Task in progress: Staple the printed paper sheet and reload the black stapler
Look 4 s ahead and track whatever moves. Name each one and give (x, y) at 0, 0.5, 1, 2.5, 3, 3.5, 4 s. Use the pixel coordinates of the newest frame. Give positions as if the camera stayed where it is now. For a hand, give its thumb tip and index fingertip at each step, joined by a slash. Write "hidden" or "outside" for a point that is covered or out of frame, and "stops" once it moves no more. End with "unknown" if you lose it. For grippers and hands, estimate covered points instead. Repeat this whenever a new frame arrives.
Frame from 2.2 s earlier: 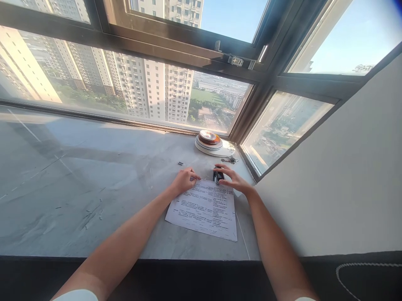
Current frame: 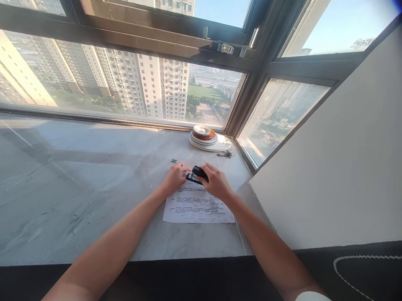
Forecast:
left hand: (186, 172)/(192, 171) (185, 166)/(189, 167) (189, 166)/(191, 172) (186, 162)/(189, 171) (186, 162)/(189, 171) (184, 160)/(188, 169) (183, 160)/(188, 169)
right hand: (199, 176)/(199, 172) (205, 166)/(203, 174) (205, 164)/(207, 178) (217, 183)/(202, 175) (213, 185)/(201, 178) (214, 186)/(202, 177) (206, 181)/(201, 173)

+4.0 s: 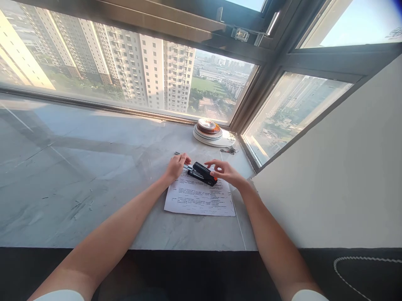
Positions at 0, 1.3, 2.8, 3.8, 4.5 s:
black stapler: (202, 174) (203, 164) (201, 185) stops
strip of staples: hidden hidden (198, 164) (202, 167) (224, 161)
left hand: (187, 153)/(191, 163) (185, 148)/(194, 156) (197, 164)/(191, 158) (198, 163)/(195, 158) (177, 160)/(182, 158)
right hand: (209, 175)/(204, 167) (211, 171)/(199, 163) (207, 171)/(203, 178) (204, 168)/(205, 167) (227, 162)/(225, 161)

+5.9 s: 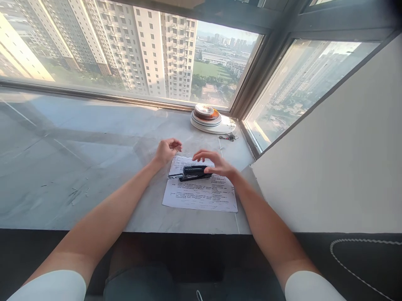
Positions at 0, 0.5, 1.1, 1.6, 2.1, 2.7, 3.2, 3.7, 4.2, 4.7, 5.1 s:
black stapler: (196, 172) (203, 156) stops
left hand: (184, 148)/(181, 146) (183, 149)/(181, 147) (188, 147)/(185, 146) (188, 146)/(190, 145) (190, 146)/(188, 148) (190, 148)/(186, 151) (191, 149)/(190, 149) (192, 155)/(192, 152) (191, 158)/(192, 155) stops
right hand: (202, 169)/(194, 162) (201, 162)/(203, 158) stops

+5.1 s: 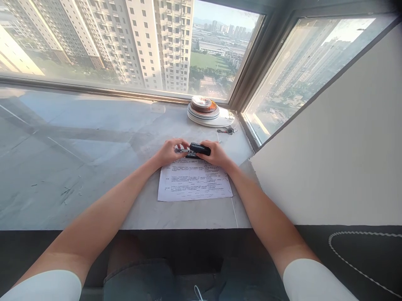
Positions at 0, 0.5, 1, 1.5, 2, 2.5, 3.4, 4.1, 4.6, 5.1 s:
black stapler: (198, 150) (200, 151) (204, 151) (207, 150) (208, 149) (203, 151) (199, 152) (210, 138) (209, 141) (208, 142)
printed paper sheet: (194, 176) (194, 176) (194, 176) (194, 176) (194, 176) (194, 176) (194, 176) (194, 176) (202, 173) (201, 173)
right hand: (197, 154)/(200, 153) (199, 155)/(202, 153) (202, 155)/(205, 153) (206, 154)/(208, 152) (207, 154)/(209, 151) (202, 156)/(204, 153) (195, 157)/(198, 154) (208, 140)/(209, 134) (213, 141)/(207, 137) (208, 145)/(202, 140)

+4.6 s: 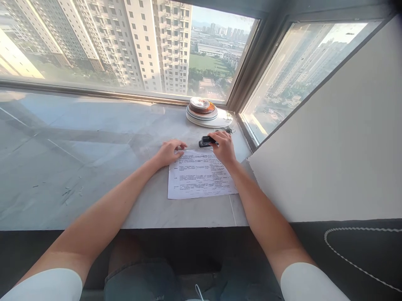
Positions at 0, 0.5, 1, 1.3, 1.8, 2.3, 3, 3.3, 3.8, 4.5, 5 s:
black stapler: (208, 141) (206, 142) (206, 145) (206, 144) (205, 145) (205, 145) (205, 145) (205, 145) (219, 133) (194, 165) (194, 165)
printed paper sheet: (200, 173) (199, 172) (198, 175) (197, 175) (197, 176) (197, 176) (198, 176) (196, 176) (195, 177) (182, 189) (182, 189)
left hand: (184, 153)/(187, 150) (186, 156)/(187, 151) (186, 155)/(187, 152) (186, 154)/(187, 152) (186, 153)/(185, 154) (186, 154)/(186, 153) (185, 154)/(185, 152) (185, 154)/(186, 152) (185, 154)/(186, 154) (179, 143)/(183, 143) (177, 145)/(183, 147)
right hand: (212, 142)/(206, 137) (207, 146)/(201, 141) (208, 141)/(199, 140) (203, 139)/(202, 132) (201, 144)/(201, 137) (200, 147)/(200, 139) (196, 151)/(197, 142) (198, 152)/(199, 143) (217, 132)/(220, 131) (220, 143)/(215, 142) (218, 148)/(217, 141)

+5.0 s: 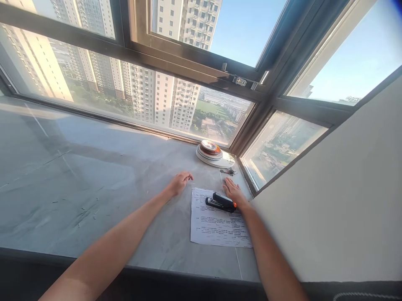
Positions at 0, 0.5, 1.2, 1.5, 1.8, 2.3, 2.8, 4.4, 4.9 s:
black stapler: (221, 202) (221, 202) (221, 202) (221, 202) (221, 202) (204, 222) (209, 249) (216, 243) (219, 247)
left hand: (189, 179)/(194, 182) (182, 170)/(184, 171) (169, 164)/(163, 168) (169, 166)/(163, 169) (181, 176)/(176, 178) (181, 194)/(189, 188) (183, 198)/(189, 197) unknown
right hand: (224, 186)/(223, 179) (213, 184)/(213, 177) (174, 176)/(172, 168) (182, 180)/(183, 170) (201, 182)/(200, 176) (210, 179)/(207, 178) (201, 206)/(199, 197) (210, 194)/(205, 202) (212, 193)/(205, 198)

